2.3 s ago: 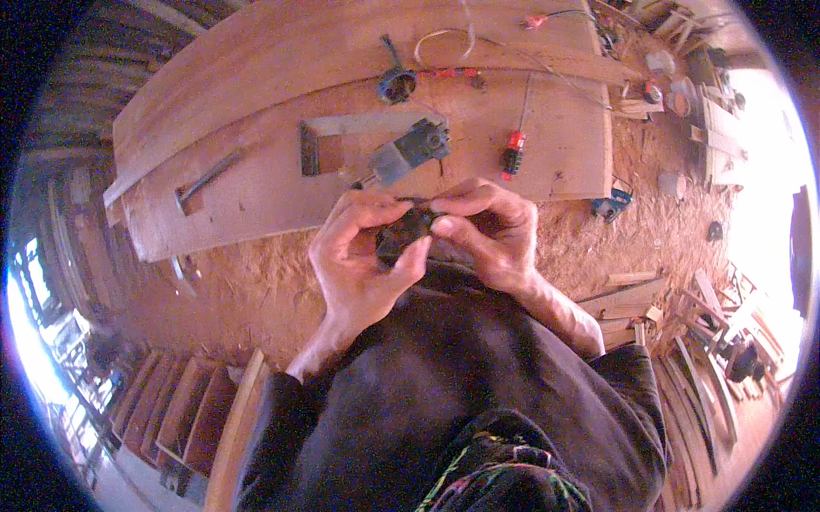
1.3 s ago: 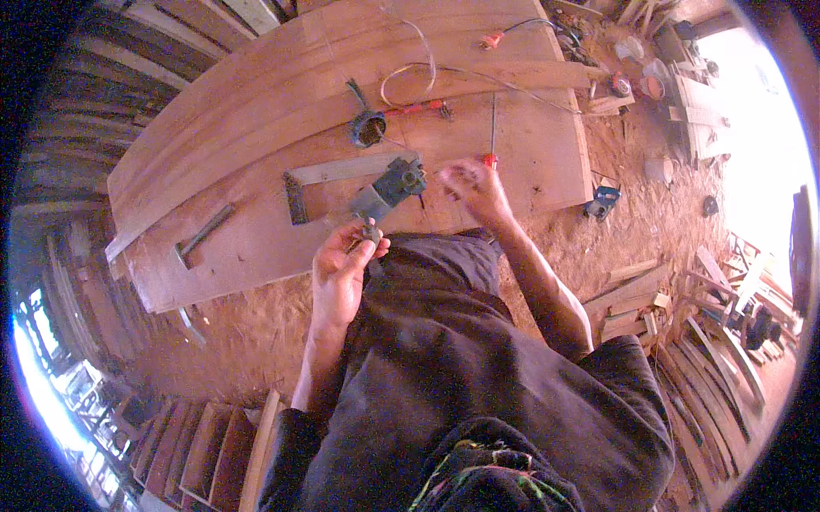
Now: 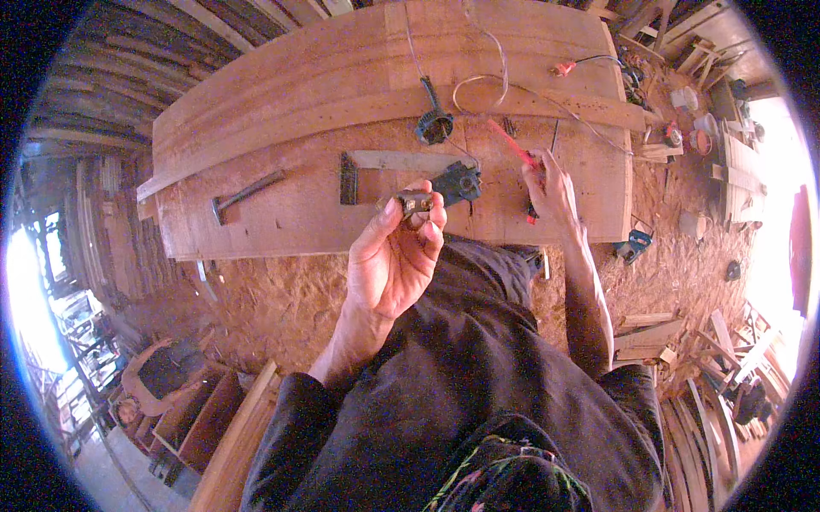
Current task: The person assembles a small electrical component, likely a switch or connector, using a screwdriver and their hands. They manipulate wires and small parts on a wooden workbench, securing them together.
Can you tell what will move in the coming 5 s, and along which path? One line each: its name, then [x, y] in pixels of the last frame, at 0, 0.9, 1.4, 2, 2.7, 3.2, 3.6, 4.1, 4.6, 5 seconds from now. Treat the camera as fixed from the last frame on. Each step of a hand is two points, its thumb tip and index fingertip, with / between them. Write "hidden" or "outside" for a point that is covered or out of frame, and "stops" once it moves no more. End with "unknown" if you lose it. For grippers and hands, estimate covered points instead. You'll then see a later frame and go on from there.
small black toggle switch: [415, 202] [426, 198] [433, 205] [432, 210] [438, 210] [446, 219] [454, 228] stops
slim red tester screwdriver: [515, 146] [481, 236] [482, 243] [481, 240] [489, 238] [509, 238] [503, 246] [506, 251] [514, 253] [511, 257]
left hand: [384, 201]/[419, 183] [408, 208]/[428, 174] [416, 217]/[436, 183] [416, 218]/[441, 189] [420, 214]/[444, 195] [427, 215]/[453, 203] [430, 221]/[452, 208] [440, 226]/[457, 212] [436, 227]/[458, 210] [437, 232]/[457, 213]
right hand: [526, 168]/[531, 157] [503, 276]/[484, 223] [489, 273]/[477, 227] [493, 270]/[481, 237] [504, 282]/[488, 222] [508, 277]/[496, 214] [502, 262]/[487, 224] [503, 261]/[486, 217] [494, 263]/[486, 223] [497, 266]/[484, 223]

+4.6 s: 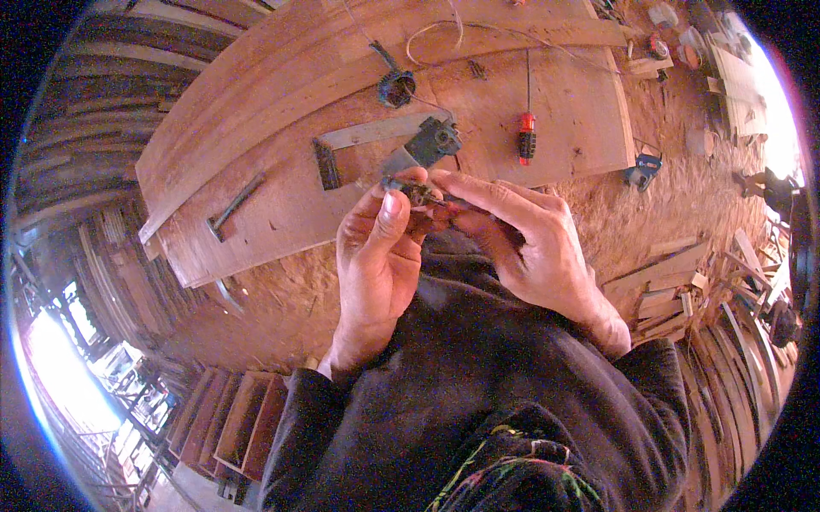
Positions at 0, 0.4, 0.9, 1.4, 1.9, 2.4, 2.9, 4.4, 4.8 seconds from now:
small black toggle switch: [413, 191] [412, 197] [413, 202] [413, 206] [412, 207] [406, 201] [407, 192] [389, 219] [399, 230]
slim red tester screwdriver: [455, 210] [447, 219] [451, 226] [450, 231] [449, 234] [444, 229] [447, 213] hidden hidden
left hand: [388, 196]/[413, 170] [390, 202]/[412, 174] [400, 209]/[416, 174] [412, 221]/[417, 180] [416, 220]/[418, 181] [403, 211]/[408, 178] [401, 192]/[413, 176] [389, 234]/[384, 190] [407, 248]/[403, 199]
right hand: [470, 220]/[444, 177] [475, 223]/[442, 178] [467, 237]/[438, 186] [464, 243]/[443, 196] [461, 242]/[440, 199] [462, 235]/[434, 189] [455, 216]/[432, 192] [460, 257]/[415, 203] [484, 264]/[425, 213]

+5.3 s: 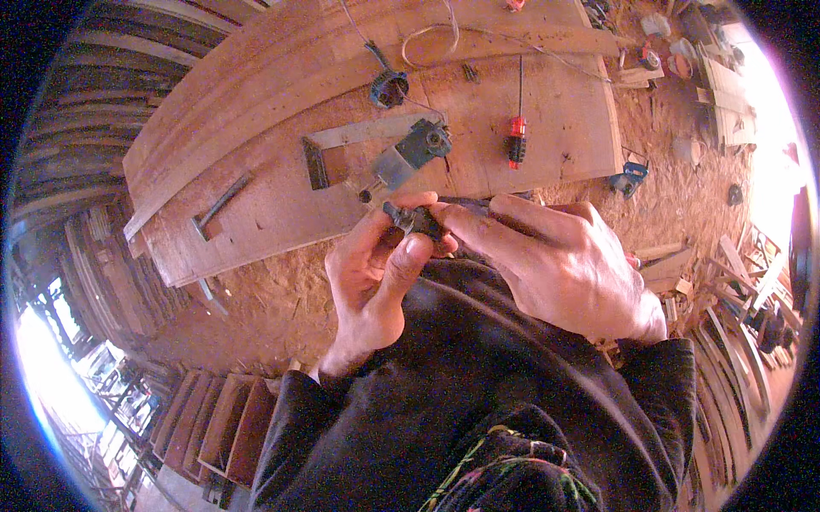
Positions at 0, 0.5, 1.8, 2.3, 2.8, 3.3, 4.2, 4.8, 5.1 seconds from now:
small black toggle switch: [414, 221] [407, 187] [404, 197] [307, 169] [385, 180] [399, 162] [388, 157] [390, 166] [393, 169]
slim red tester screwdriver: [628, 260] hidden hidden hidden [462, 164] [464, 203] [447, 173] [439, 183] [441, 188]
left hand: [419, 239]/[422, 197] [372, 192]/[406, 171] [408, 211]/[411, 172] [300, 181]/[319, 148] [392, 209]/[362, 154] [380, 174]/[397, 129] [358, 167]/[380, 132] [365, 173]/[386, 144] [373, 177]/[383, 148]
right hand: [491, 251]/[444, 213] [483, 188]/[464, 176] [483, 214]/[432, 177] [501, 202]/[473, 159] [422, 185]/[418, 156] [427, 190]/[416, 159] [458, 190]/[438, 151] [451, 192]/[438, 156] [459, 192]/[436, 151]

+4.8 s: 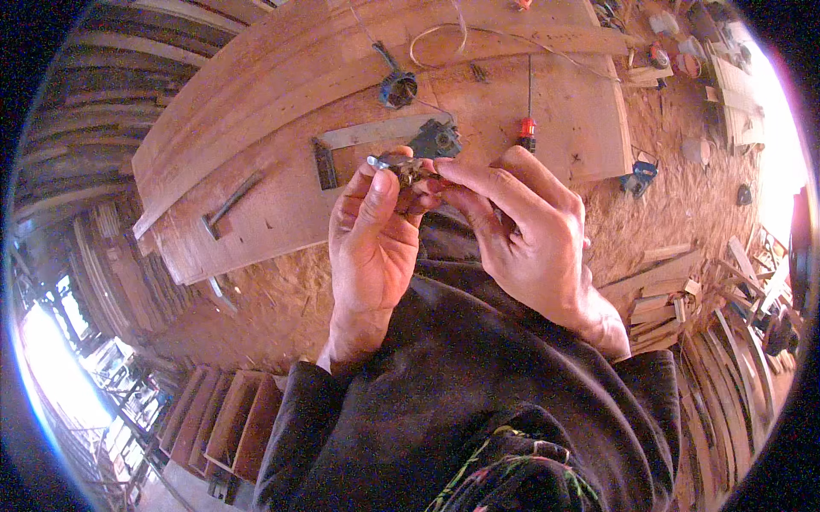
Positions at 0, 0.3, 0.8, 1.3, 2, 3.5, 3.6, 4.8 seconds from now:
small black toggle switch: [400, 170] [403, 174] [406, 176] [404, 179] [414, 189] [433, 204] [432, 204] [442, 242]
slim red tester screwdriver: [448, 188] [450, 193] [450, 203] [517, 213] [607, 232] [614, 271] [617, 270] [523, 261]
left hand: [375, 177]/[396, 149] [383, 182]/[393, 152] [403, 190]/[406, 152] [410, 194]/[403, 156] [424, 204]/[418, 166] [442, 219]/[441, 180] [442, 219]/[442, 182] [451, 269]/[437, 207]
right hand: [460, 197]/[447, 162] [468, 197]/[445, 157] [465, 211]/[436, 164] [461, 241]/[439, 173] [486, 218]/[445, 182] [496, 244]/[454, 197] [498, 243]/[456, 196] [461, 268]/[464, 219]

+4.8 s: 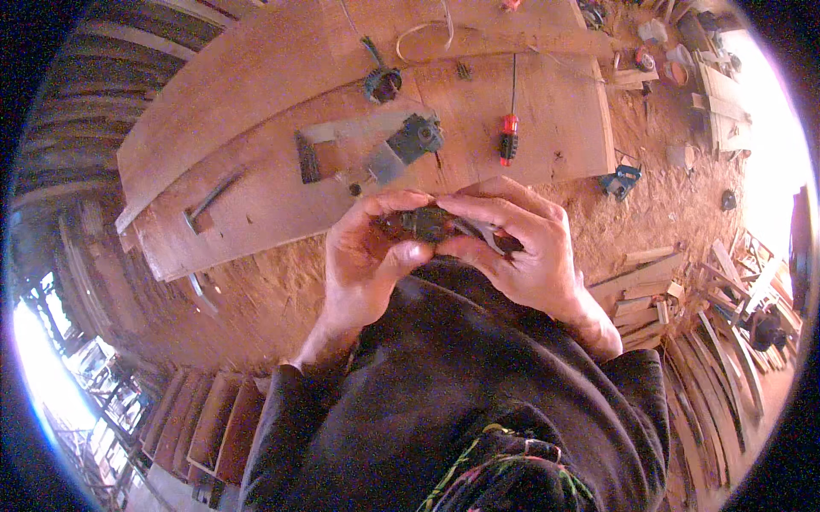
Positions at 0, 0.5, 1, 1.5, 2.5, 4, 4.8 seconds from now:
small black toggle switch: [420, 224] [440, 285] [446, 321] [449, 330] [409, 194] [424, 190] [427, 211]
slim red tester screwdriver: [505, 243] [508, 285] [510, 317] [502, 326] [503, 218] [502, 235] [500, 255]
left hand: [430, 252]/[416, 190] [437, 302]/[437, 265] [441, 339]/[446, 304] [440, 345]/[443, 315] [396, 207]/[410, 181] [424, 210]/[396, 173] [422, 230]/[407, 195]
right hand: [441, 252]/[443, 199] [460, 306]/[456, 262] [464, 339]/[474, 305] [468, 344]/[478, 317] [436, 214]/[441, 188] [450, 200]/[448, 186] [436, 231]/[436, 184]

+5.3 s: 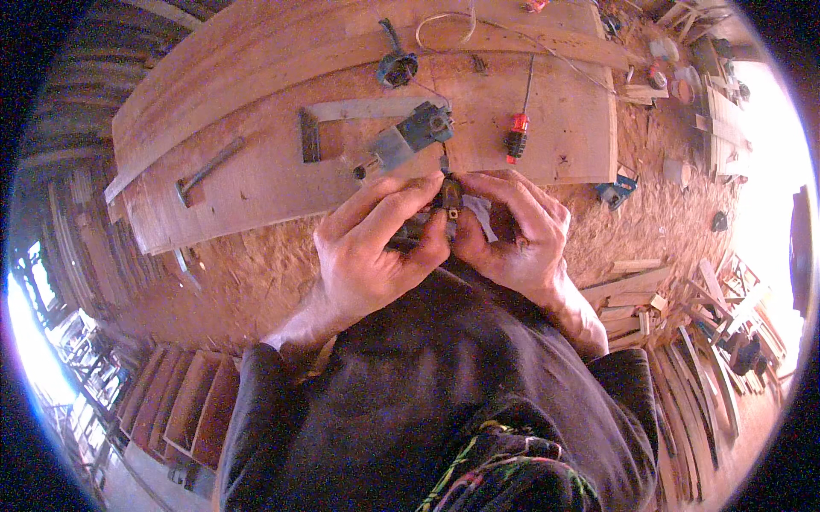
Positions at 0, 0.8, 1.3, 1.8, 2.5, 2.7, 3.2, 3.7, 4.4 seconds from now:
slim red tester screwdriver: [519, 238] [515, 242] [519, 236] [512, 241] [508, 246] [508, 247] [511, 241] [516, 265] [550, 241]
left hand: [432, 212]/[432, 178] [427, 217]/[430, 180] [434, 211]/[434, 178] [433, 217]/[436, 180] [430, 222]/[433, 184] [430, 223]/[433, 185] [430, 215]/[435, 181] [457, 219]/[444, 163] [452, 231]/[441, 178]
right hand: [456, 216]/[464, 176] [455, 218]/[463, 186] [460, 215]/[463, 183] [467, 214]/[466, 184] [465, 216]/[462, 186] [459, 218]/[463, 188] [463, 216]/[465, 182] [458, 220]/[468, 180] [478, 214]/[485, 196]

